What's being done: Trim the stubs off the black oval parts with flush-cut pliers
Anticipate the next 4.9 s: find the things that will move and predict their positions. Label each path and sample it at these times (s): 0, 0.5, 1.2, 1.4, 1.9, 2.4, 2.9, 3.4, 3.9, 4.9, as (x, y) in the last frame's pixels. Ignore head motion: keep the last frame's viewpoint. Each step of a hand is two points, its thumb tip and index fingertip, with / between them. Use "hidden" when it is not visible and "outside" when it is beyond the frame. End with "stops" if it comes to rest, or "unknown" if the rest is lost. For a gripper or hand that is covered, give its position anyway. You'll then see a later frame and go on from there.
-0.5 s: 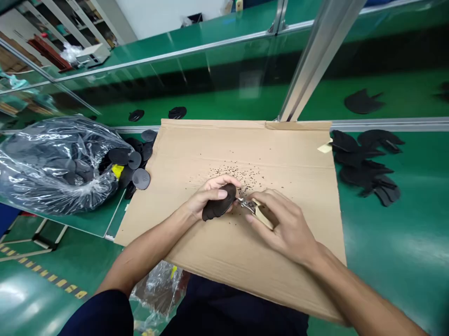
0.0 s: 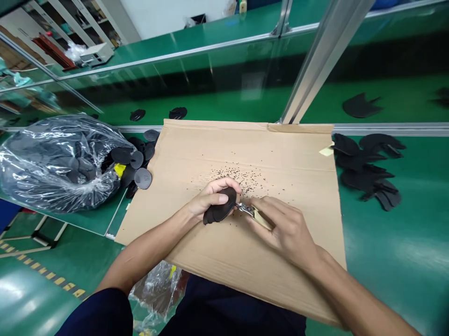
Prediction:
stack of black oval parts: (220, 205) (235, 211) (223, 179) (229, 182) (235, 191) (228, 190) (237, 207) (240, 183) (246, 193) (246, 195)
flush-cut pliers with cream handles: (255, 215) (266, 196) (259, 203) (257, 207) (257, 205) (261, 200) (265, 198) (262, 206) (257, 216) (255, 222)
left hand: (229, 196)/(237, 190) (244, 203)/(248, 188) (228, 169)/(227, 161) (232, 174)/(230, 168) (239, 184)/(236, 178) (233, 180)/(234, 176) (240, 192)/(244, 178) (236, 180)/(229, 178) (228, 176)/(241, 182) (237, 193)/(240, 191)
right hand: (249, 212)/(243, 202) (265, 192)/(266, 184) (253, 202)/(258, 192) (252, 205)/(256, 196) (258, 201)/(256, 195) (264, 201)/(258, 196) (262, 194)/(264, 187) (255, 207)/(256, 193) (249, 212)/(246, 200) (256, 214)/(249, 207)

